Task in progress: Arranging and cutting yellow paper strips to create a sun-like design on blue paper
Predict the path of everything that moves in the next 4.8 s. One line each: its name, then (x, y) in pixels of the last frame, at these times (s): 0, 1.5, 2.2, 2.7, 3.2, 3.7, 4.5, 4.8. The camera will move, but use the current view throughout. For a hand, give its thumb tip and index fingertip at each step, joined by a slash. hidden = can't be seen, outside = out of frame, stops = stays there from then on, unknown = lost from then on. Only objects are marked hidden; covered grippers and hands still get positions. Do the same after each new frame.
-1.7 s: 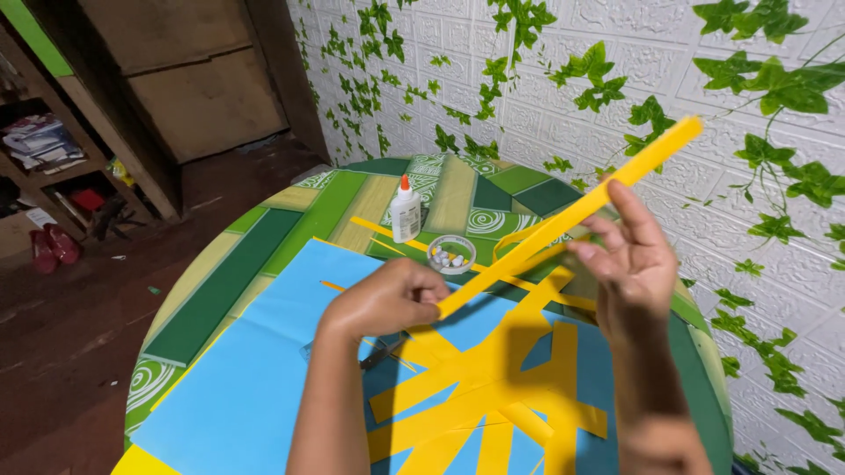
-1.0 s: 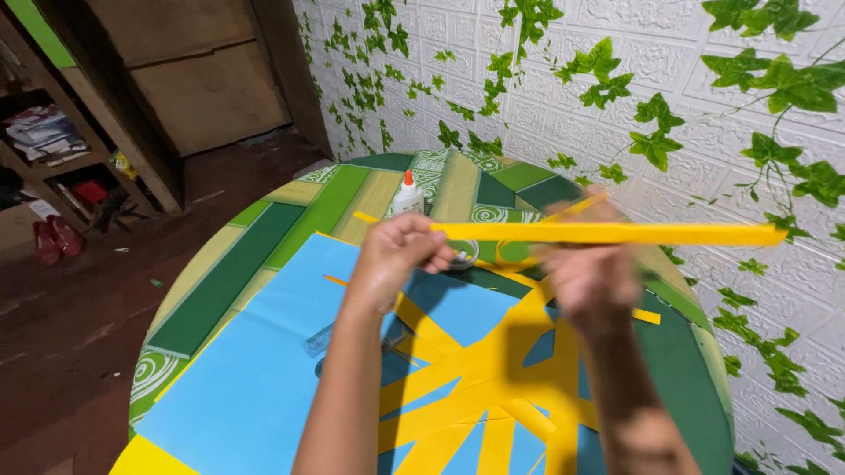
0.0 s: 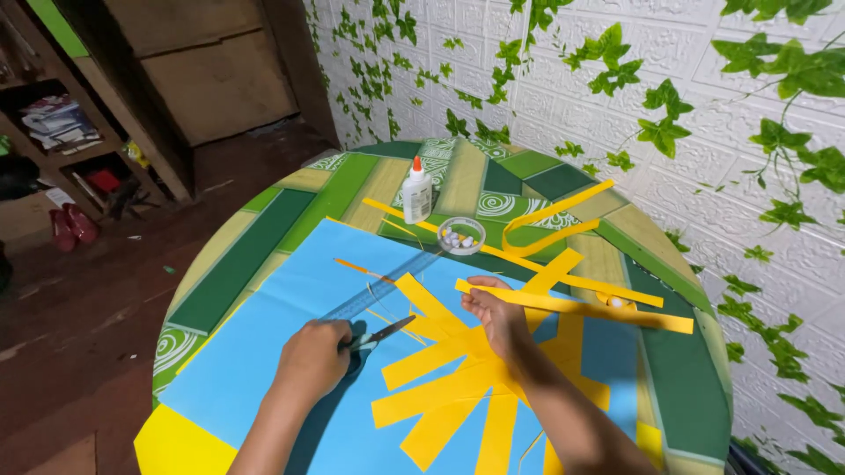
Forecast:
long yellow paper strip: (574, 306) (616, 290) (645, 331) (649, 328) (642, 326) stops
blue-handled scissors: (370, 339) (478, 303) (499, 347) (491, 355) (486, 357) stops
left hand: (335, 352)/(344, 349) (488, 330)/(476, 315) (513, 375)/(499, 351) (508, 381)/(488, 357) (503, 380)/(485, 358) (499, 380)/(485, 357) (498, 381)/(481, 365) (498, 381)/(484, 365)
right hand: (473, 289)/(471, 283) (482, 274)/(484, 264) (510, 297)/(512, 286) (505, 304)/(508, 290) (499, 309)/(503, 294) stops

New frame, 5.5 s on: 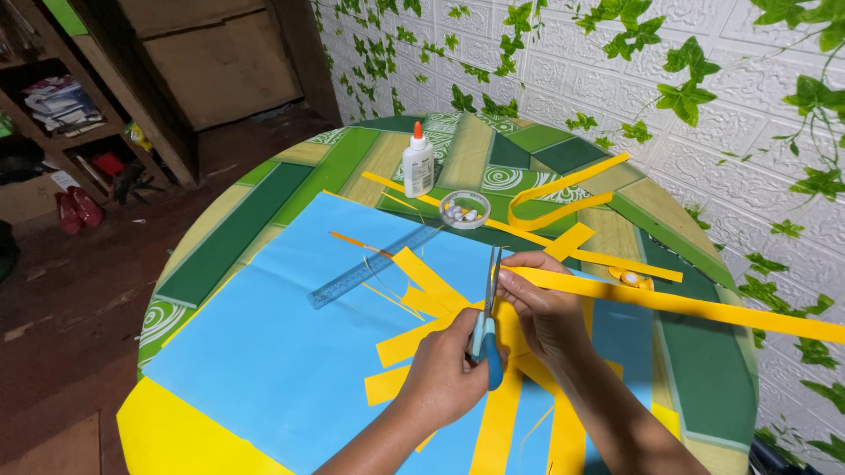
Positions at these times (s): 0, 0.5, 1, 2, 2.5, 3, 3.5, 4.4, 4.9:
long yellow paper strip: (671, 303) (673, 306) (666, 302) (663, 303) (669, 306) (665, 304) (671, 310) (671, 310) (652, 299)

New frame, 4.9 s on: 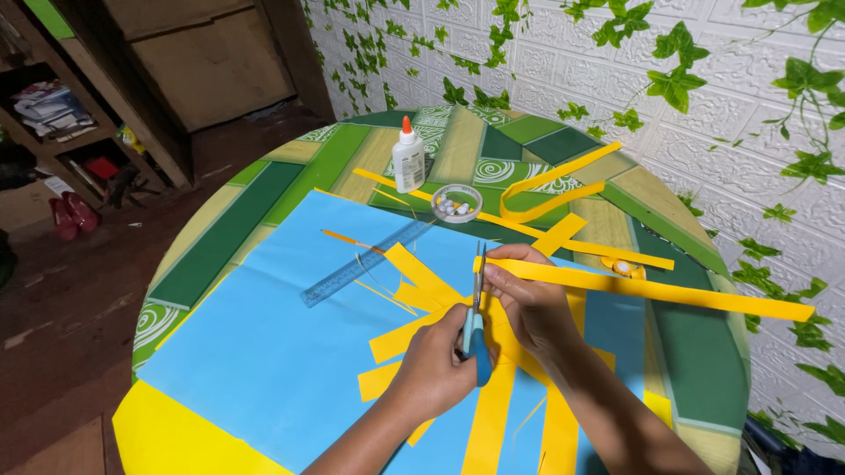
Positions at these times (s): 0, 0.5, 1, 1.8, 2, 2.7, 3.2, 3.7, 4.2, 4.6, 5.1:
long yellow paper strip: (643, 289) (653, 294) (624, 286) (620, 284) (621, 296) (648, 313) (649, 310) (651, 313) (663, 313) (657, 314) (657, 315)
blue-handled scissors: (475, 314) (474, 312) (471, 310) (474, 312) (481, 313) (491, 330) stops
left hand: (492, 349)/(466, 348) (489, 346)/(464, 348) (489, 343)/(467, 339) (489, 332)/(474, 338) (491, 335)/(480, 337) (491, 362)/(488, 355) (498, 358)/(491, 354) (516, 354)/(495, 352) (498, 361)/(493, 354) (500, 362)/(493, 354) (505, 358)/(493, 355)
right hand: (488, 271)/(492, 256) (488, 267)/(492, 255) (481, 269)/(486, 258) (488, 261)/(490, 243) (495, 262)/(499, 248) (509, 280)/(513, 261) (506, 283)/(507, 264) (507, 282)/(508, 263) (515, 284)/(514, 264) stops

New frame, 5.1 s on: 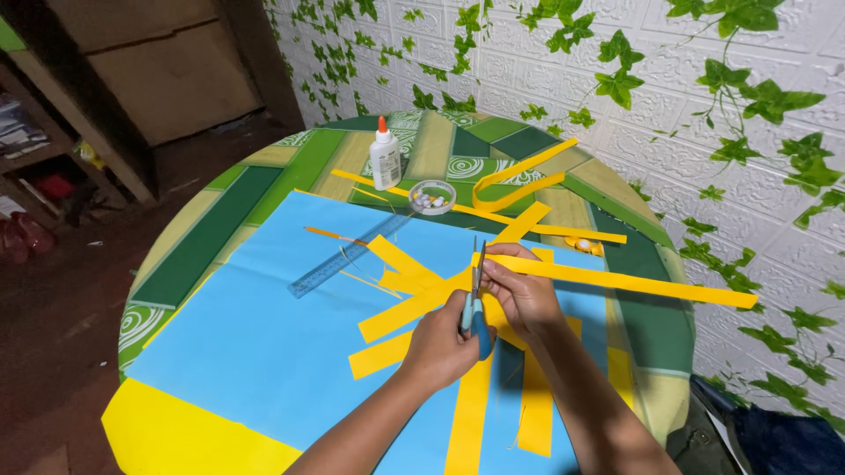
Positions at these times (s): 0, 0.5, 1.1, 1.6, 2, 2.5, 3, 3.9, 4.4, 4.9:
long yellow paper strip: (614, 281) (615, 281) (625, 285) (633, 286) (613, 280) (611, 280) (603, 279) stops
left hand: (486, 324)/(474, 324) (484, 328)/(473, 324) (493, 334)/(468, 329) (492, 333)/(467, 334) (491, 336)/(467, 332) (483, 327)/(470, 331) (488, 330)/(473, 334) (486, 333)/(464, 336) stops

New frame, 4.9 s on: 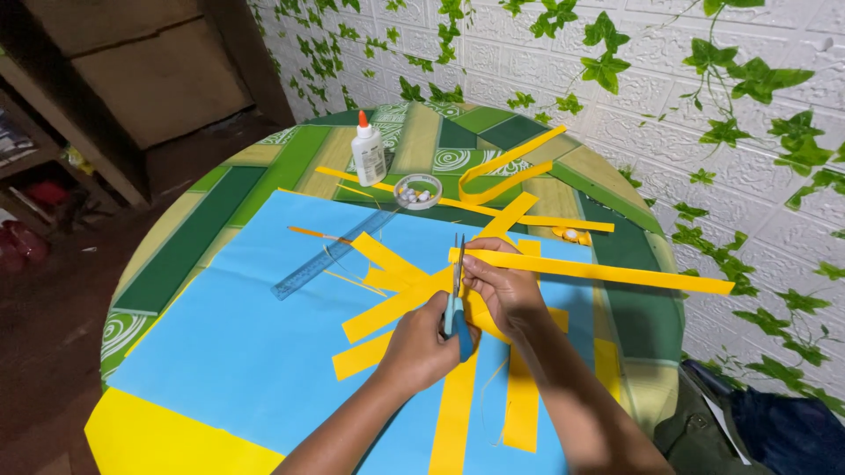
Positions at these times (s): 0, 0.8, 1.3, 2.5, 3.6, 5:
long yellow paper strip: (590, 272) (593, 270) (585, 270) (573, 273) (586, 271) (582, 267)

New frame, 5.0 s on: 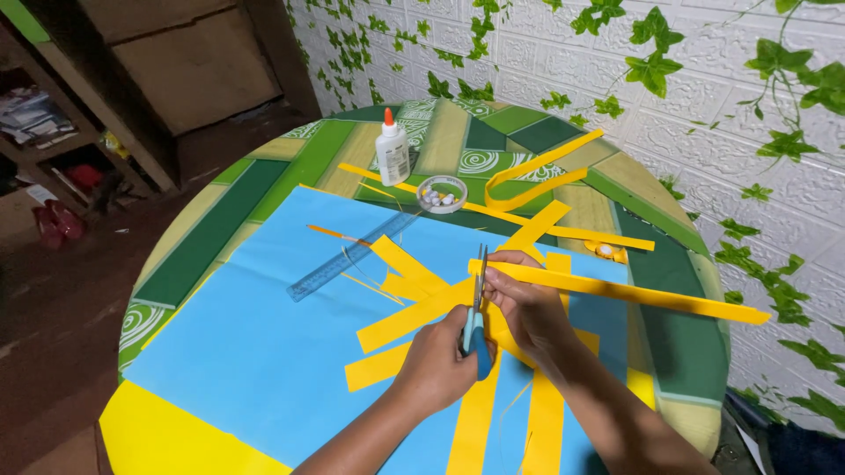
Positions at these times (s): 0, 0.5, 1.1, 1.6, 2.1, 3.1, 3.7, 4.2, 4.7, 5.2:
long yellow paper strip: (617, 290) (591, 247) (597, 250) (595, 248) (599, 246) (607, 243) (630, 244) (627, 245) (621, 245) (628, 247)
blue-handled scissors: (477, 311) (471, 274) (479, 273) (479, 275) (478, 274) (482, 274) (491, 277) (486, 279) stops
left hand: (492, 343)/(468, 344) (476, 303)/(470, 307) (482, 295)/(476, 302) (485, 293)/(477, 301) (492, 294)/(478, 301) (490, 297)/(481, 303) (491, 305)/(484, 306) stops
right hand: (489, 274)/(491, 261) (477, 234)/(480, 220) (490, 232)/(494, 222) (491, 234)/(496, 224) (492, 232)/(494, 222) (498, 230)/(499, 220) (507, 224)/(508, 227) (504, 232)/(501, 228) stops

